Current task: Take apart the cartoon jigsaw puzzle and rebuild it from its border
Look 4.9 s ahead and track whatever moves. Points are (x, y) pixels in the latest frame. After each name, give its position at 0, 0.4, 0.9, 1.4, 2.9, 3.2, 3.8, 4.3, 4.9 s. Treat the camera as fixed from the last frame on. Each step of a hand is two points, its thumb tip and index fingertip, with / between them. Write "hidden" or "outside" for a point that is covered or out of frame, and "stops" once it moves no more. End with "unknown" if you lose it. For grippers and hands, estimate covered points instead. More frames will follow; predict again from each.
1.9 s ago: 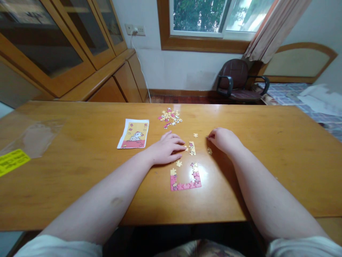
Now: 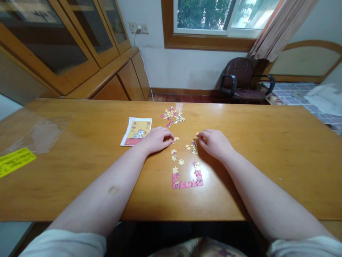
cartoon reference picture sheet: (137, 131) (137, 131) (132, 128) (130, 127) (128, 130) stops
left hand: (173, 141)/(173, 141) (174, 141)/(175, 141) (139, 134)/(139, 125) (140, 131)/(142, 124) (172, 145)/(174, 140) (171, 145)/(174, 142) (174, 153)/(174, 150) (173, 148)/(172, 147) (174, 147)/(172, 146)
right hand: (200, 138)/(198, 138) (191, 149)/(188, 150) (190, 149)/(188, 150) (189, 150)/(188, 152) (183, 162)/(180, 163) (184, 161)/(181, 160) (186, 161)/(184, 162) (183, 162)/(182, 159) (183, 161)/(182, 159)

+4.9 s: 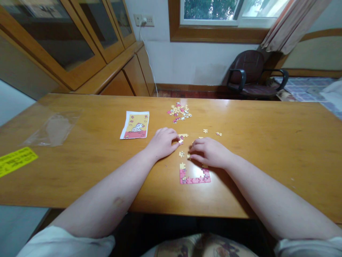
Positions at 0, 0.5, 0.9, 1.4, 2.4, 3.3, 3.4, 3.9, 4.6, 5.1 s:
small yellow puzzle edge piece: (219, 133) (219, 133) (219, 133) (219, 133) (216, 133) (216, 134) (215, 133) (191, 145) (183, 145) (183, 147)
right hand: (190, 157)/(189, 155) (190, 157)/(189, 155) (189, 156)/(187, 151) (185, 154)/(183, 137) (222, 134)/(215, 134) (219, 134)/(218, 134) (218, 134)/(218, 135) (195, 145)/(194, 145) (184, 148)/(184, 147) (187, 149)/(187, 149)

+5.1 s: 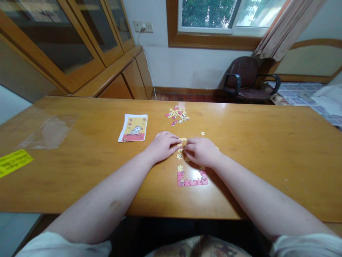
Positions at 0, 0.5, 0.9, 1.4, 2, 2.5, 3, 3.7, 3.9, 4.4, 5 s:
left hand: (180, 147)/(183, 144) (179, 146)/(182, 144) (180, 147)/(182, 145) (180, 147)/(182, 144) (181, 149)/(182, 145) (181, 148)/(183, 142) (182, 149)/(184, 142) (181, 150)/(184, 139) (182, 149)/(184, 141) (180, 153)/(184, 143) (181, 154)/(184, 145)
right hand: (185, 152)/(185, 152) (183, 155)/(185, 154) (180, 159)/(183, 158) (181, 153)/(182, 151) (183, 151)/(183, 150) (195, 140)/(196, 142) (209, 128)/(207, 131) (195, 147)/(190, 145) (196, 148)/(191, 146) (194, 148)/(189, 147) (192, 149)/(194, 150)

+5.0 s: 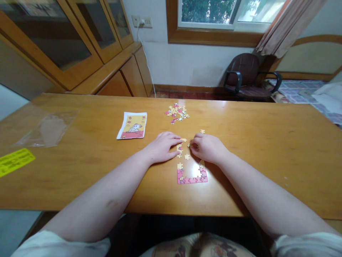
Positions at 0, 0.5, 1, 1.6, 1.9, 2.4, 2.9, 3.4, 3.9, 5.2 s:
small yellow puzzle piece: (189, 145) (179, 157) (179, 158) (179, 161) stops
left hand: (181, 152)/(184, 143) (181, 153)/(184, 144) (181, 153)/(184, 144) (181, 155)/(184, 145) (181, 155)/(184, 146) (182, 159)/(184, 145) (180, 161)/(181, 156) (180, 159)/(180, 155) (188, 158)/(187, 154) (190, 159)/(191, 158)
right hand: (192, 147)/(193, 148) (182, 162)/(184, 162) (182, 161)/(184, 162) (182, 169)/(186, 169) (182, 167)/(186, 168) (182, 167)/(185, 168) (196, 146)/(199, 150) (207, 135)/(209, 140) (208, 129)/(210, 134) (201, 142)/(200, 139)

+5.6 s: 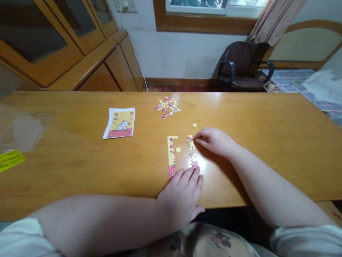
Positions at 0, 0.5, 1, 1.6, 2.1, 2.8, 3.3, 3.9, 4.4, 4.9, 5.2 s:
yellow puzzle border piece: (209, 141) (209, 141) (209, 141) (209, 141) (209, 141) (203, 141) (200, 140) (197, 139) (195, 138) (183, 135) (185, 136)
left hand: (208, 212)/(203, 178) (201, 204)/(199, 172) (201, 205)/(199, 172) (202, 206)/(200, 175) (203, 206)/(202, 178) (203, 206)/(202, 179) (192, 170)/(191, 156) (196, 139)/(194, 138) (194, 137)/(192, 137) (184, 136)/(182, 136) (186, 137)/(184, 137)
right hand: (197, 140)/(195, 140) (198, 154)/(194, 155) (198, 155)/(195, 157) (202, 148)/(198, 150) (216, 133)/(214, 135) (205, 140)/(202, 142) (204, 140)/(204, 142) (209, 126)/(206, 127) (208, 126)/(205, 127) (192, 146)/(190, 138) (192, 146)/(191, 138)

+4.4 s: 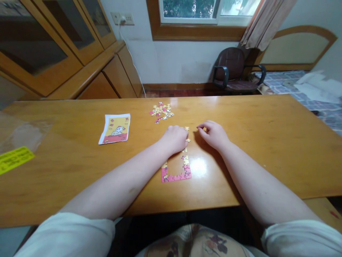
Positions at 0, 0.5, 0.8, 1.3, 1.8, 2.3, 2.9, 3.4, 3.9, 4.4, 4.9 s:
plain yellow knobbed puzzle piece: (172, 153) (172, 153) (172, 153) (172, 153) (172, 153) (172, 153) (173, 153) (176, 152) (179, 153) (182, 150) (184, 149)
yellow puzzle border piece: (188, 141) (176, 139) stops
left hand: (187, 140)/(186, 139) (177, 140)/(176, 139) (179, 140)/(178, 140) (179, 140)/(178, 141) (180, 140)/(178, 139) (162, 137)/(161, 136) (175, 155)/(171, 153) (175, 154)/(173, 152) (176, 153)/(177, 154) (180, 148)/(178, 145) (179, 146)/(178, 144)
right hand: (200, 129)/(198, 130) (185, 148)/(183, 141) (186, 149)/(184, 141) (185, 149)/(184, 141) (184, 150)/(181, 142) (186, 141)/(185, 137) (188, 140)/(186, 138) (187, 141)/(185, 138) (185, 146)/(183, 145) (182, 151)/(186, 148) (187, 151)/(185, 148)

